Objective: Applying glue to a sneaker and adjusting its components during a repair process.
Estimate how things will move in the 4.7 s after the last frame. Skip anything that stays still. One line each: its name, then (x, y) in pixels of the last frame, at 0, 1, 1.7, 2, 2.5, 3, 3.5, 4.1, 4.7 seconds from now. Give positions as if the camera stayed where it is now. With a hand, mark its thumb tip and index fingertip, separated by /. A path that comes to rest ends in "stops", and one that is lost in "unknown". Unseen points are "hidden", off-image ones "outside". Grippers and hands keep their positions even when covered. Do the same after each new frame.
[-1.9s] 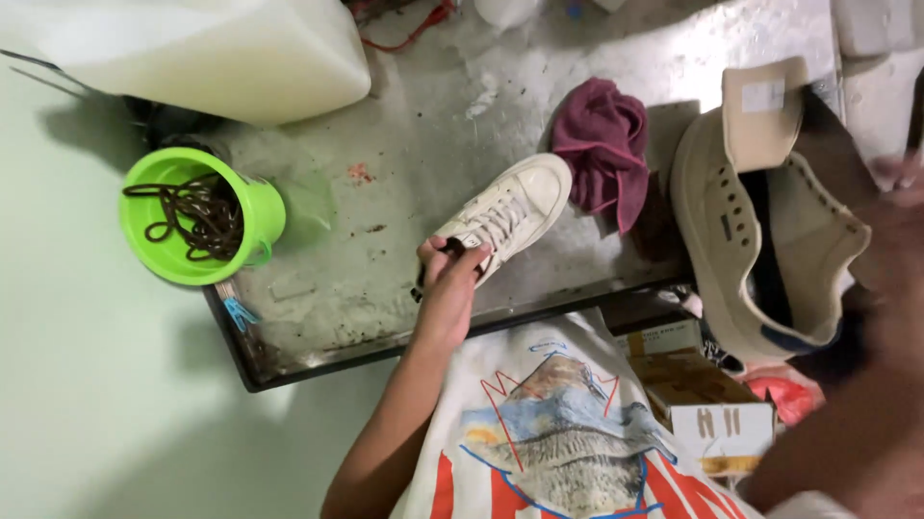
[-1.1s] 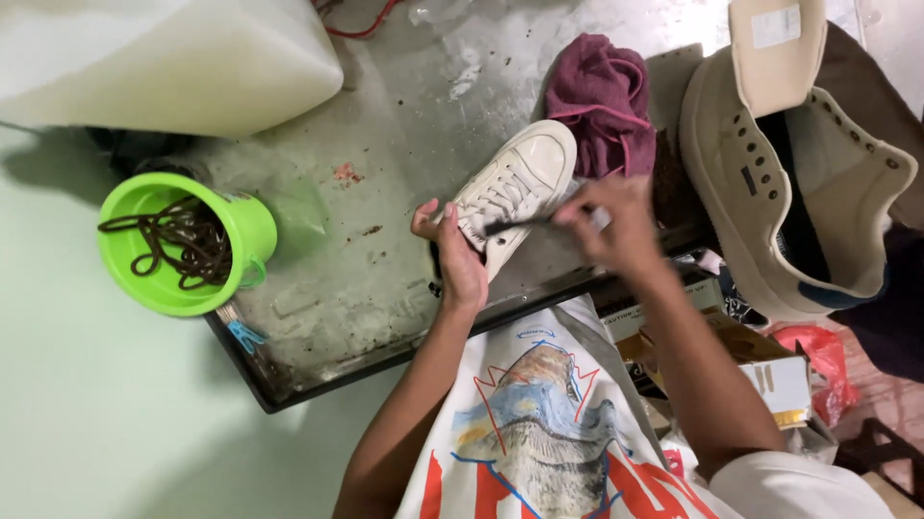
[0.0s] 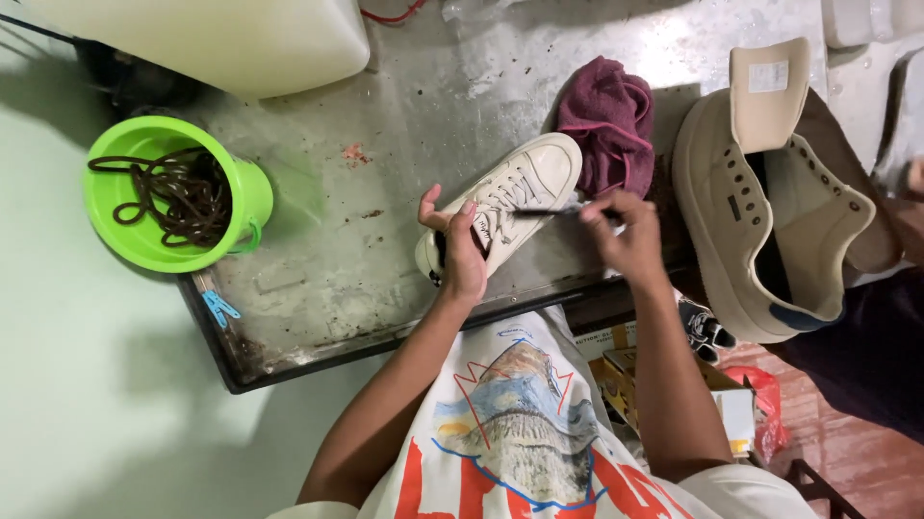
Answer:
black toothbrush: (560, 212) (538, 231) (579, 198) (575, 202) (569, 204) (609, 182) (572, 209) (523, 233) (571, 204)
left hand: (469, 202)/(438, 189) (457, 193)/(425, 182) (498, 218)/(431, 192) (505, 217)/(438, 189) (505, 226)/(447, 192) (506, 218)/(447, 189) (436, 186)/(439, 177) (421, 202)/(435, 182) (442, 192)/(442, 176)
right hand: (579, 216)/(580, 217) (565, 225)/(569, 226) (596, 206)/(595, 208) (591, 215)/(591, 218) (579, 213)/(577, 234) (624, 201)/(622, 214) (583, 230)/(577, 249) (553, 233)/(557, 251) (589, 213)/(587, 228)

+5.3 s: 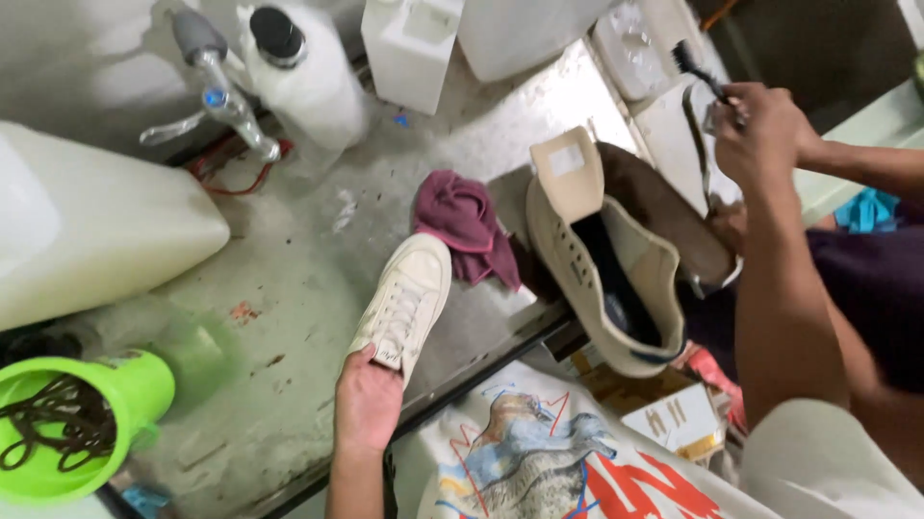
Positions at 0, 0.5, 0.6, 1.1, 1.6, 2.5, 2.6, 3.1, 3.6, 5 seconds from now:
white laced sneaker: (403, 307) (403, 304) (391, 302) (366, 298) (364, 304) (342, 335) (341, 335) (339, 335) (324, 363) (340, 361)
black toothbrush: (707, 78) (661, 53) (670, 49) (523, 251) (397, 365) (378, 410) (396, 348) (381, 355) (381, 357) (420, 311)
left hand: (374, 343)/(388, 317) (336, 330)/(376, 299) (326, 345)/(367, 303) (377, 372)/(373, 320) (399, 402)/(400, 372) (398, 427)/(399, 410) (392, 424)/(394, 410) (404, 414)/(403, 402) (390, 425)/(388, 417) (388, 428)/(363, 381)
right hand: (723, 105)/(722, 90) (683, 67)/(669, 59) (694, 70)/(684, 57) (547, 246)/(547, 240) (398, 372)/(414, 354) (386, 401)/(406, 375) (402, 359)/(417, 339) (393, 354)/(411, 336) (401, 341)/(416, 322) (430, 310)/(444, 299)

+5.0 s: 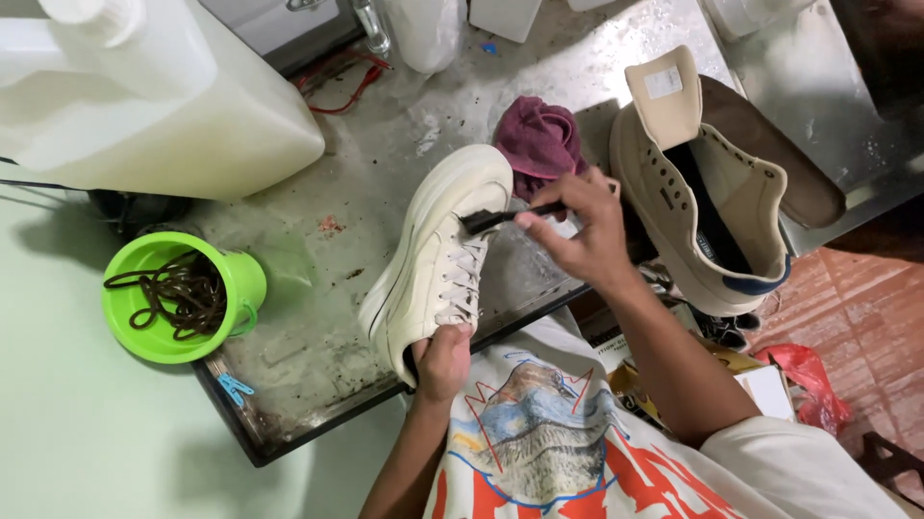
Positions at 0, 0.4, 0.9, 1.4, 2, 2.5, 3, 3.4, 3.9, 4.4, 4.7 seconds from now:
white laced sneaker: (435, 257) (437, 263) (428, 253) (425, 253) (427, 254) (463, 213) (462, 213) (462, 231) (456, 237) (459, 246) (460, 246)
black toothbrush: (514, 215) (526, 196) (555, 190) (537, 226) (735, 91) outside outside (738, 121) (454, 282) (489, 244) (470, 264)
left hand: (475, 325)/(455, 277) (465, 333)/(439, 289) (426, 309)/(417, 264) (393, 266)/(405, 240) (448, 297)/(418, 262) (470, 254)/(439, 224) (446, 239)/(430, 226) (431, 251)/(426, 231) (416, 237)/(431, 239) (418, 248)/(430, 245) (403, 245)/(419, 247)
right hand: (525, 213)/(538, 205) (530, 205)/(547, 198) (556, 196)/(564, 196) (553, 244)/(551, 229) (787, 137)/(783, 105) (826, 9)/outside (841, 0)/outside (777, 111)/(792, 124) (460, 275)/(486, 259) (487, 253)/(514, 238) (474, 262)/(500, 247)

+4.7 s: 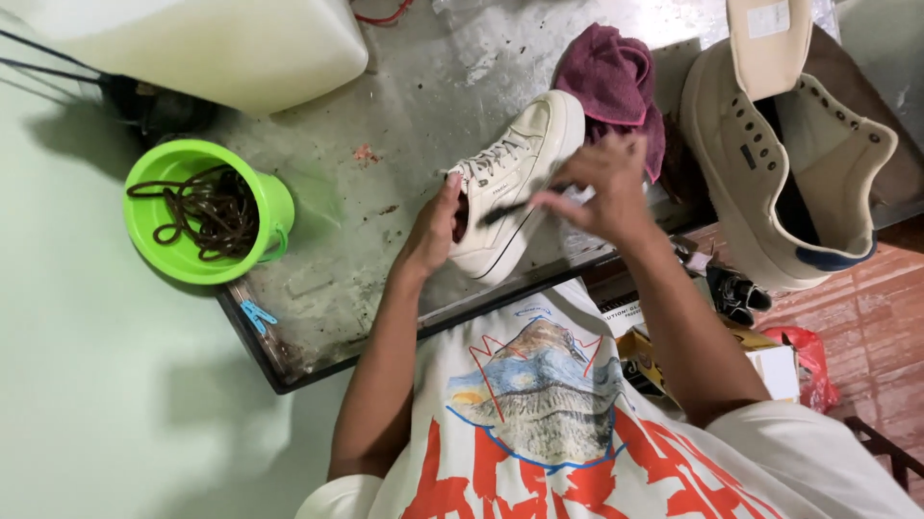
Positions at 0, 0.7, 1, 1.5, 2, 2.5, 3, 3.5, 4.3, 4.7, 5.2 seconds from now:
white laced sneaker: (513, 185) (523, 179) (523, 181) (523, 180) (526, 181) (524, 184) (523, 181) (527, 181) (531, 158) (536, 160) (560, 146)
black toothbrush: (523, 205) (519, 230) (519, 223) (556, 166) (543, 177) (555, 176) (556, 168) (548, 179) (738, 89) outside outside
left hand: (457, 175)/(463, 184) (476, 182)/(484, 192) (482, 185)/(483, 181) (479, 189)/(481, 182) (487, 210)/(495, 199) (485, 214)/(497, 185) (487, 215)/(494, 185) (490, 222)/(498, 191) (539, 217)/(507, 190) (564, 215)/(534, 195) (523, 185)/(544, 175)
right hand: (529, 203)/(556, 189) (524, 218)/(554, 204) (528, 208)/(552, 200) (572, 164)/(594, 160) (558, 172)/(577, 173) (558, 173)/(576, 184) (562, 171)/(578, 178) (570, 170)/(591, 173) (791, 134)/(786, 95) outside outside

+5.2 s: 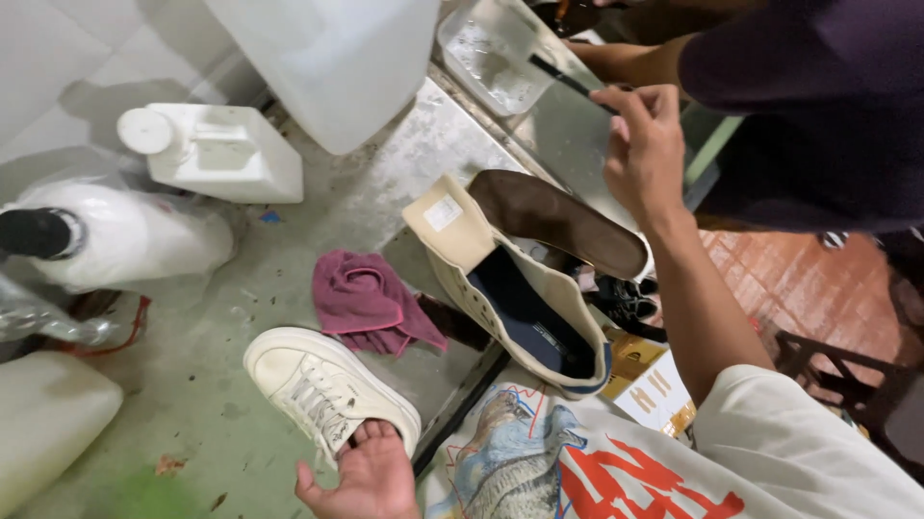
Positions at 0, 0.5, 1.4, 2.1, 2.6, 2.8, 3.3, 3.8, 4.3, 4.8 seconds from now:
white laced sneaker: (329, 394) (297, 395) (293, 379) (274, 390) (298, 374) (280, 393) (276, 393) (255, 404) (265, 390) (290, 358)
black toothbrush: (572, 84) (530, 66) (555, 130) (312, 440) (330, 441) (348, 405) (343, 412) (341, 416) (314, 434) (325, 425)
left hand: (301, 465)/(327, 427) (285, 482)/(297, 419) (268, 460)/(281, 408) (264, 450)/(279, 399) (281, 444)/(307, 394) (268, 452)/(292, 396) (261, 453)/(283, 399) (223, 467)/(251, 406) (241, 447)/(271, 396) (309, 410)/(319, 390)
right hand: (622, 124)/(600, 95) (557, 83)/(543, 70) (597, 150)/(580, 131) (332, 427)/(338, 424) (345, 422)/(350, 424) (359, 394)/(362, 394) (363, 402)/(363, 419) (363, 408)/(361, 417) (337, 430)/(340, 429) (344, 419)/(344, 420)

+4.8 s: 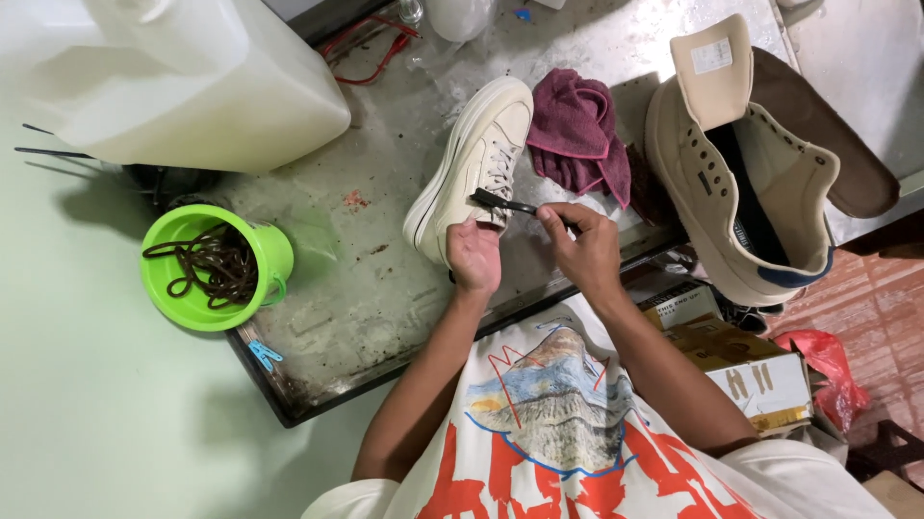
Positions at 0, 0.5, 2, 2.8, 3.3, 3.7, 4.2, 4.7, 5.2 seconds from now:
white laced sneaker: (469, 169) (472, 171) (483, 256) (477, 256) (486, 254) stops
black toothbrush: (520, 208) (520, 206) (553, 203) (499, 212) (546, 160) (547, 183) (513, 221) (496, 243) (507, 231)
left hand: (465, 221)/(478, 209) (463, 225)/(475, 234) (494, 256)/(474, 239) (484, 259)/(466, 236) (495, 236)/(463, 210) (504, 248)/(493, 254) (485, 248)/(447, 241) (486, 251)/(445, 227) (482, 254)/(442, 225)
right hand: (540, 209)/(537, 212) (543, 206)/(538, 212) (572, 206)/(569, 211) (514, 196)/(516, 191) (563, 157)/(564, 159) (561, 175)/(562, 175) (525, 214)/(527, 214) (513, 226)/(516, 222) (519, 216)/(520, 210)

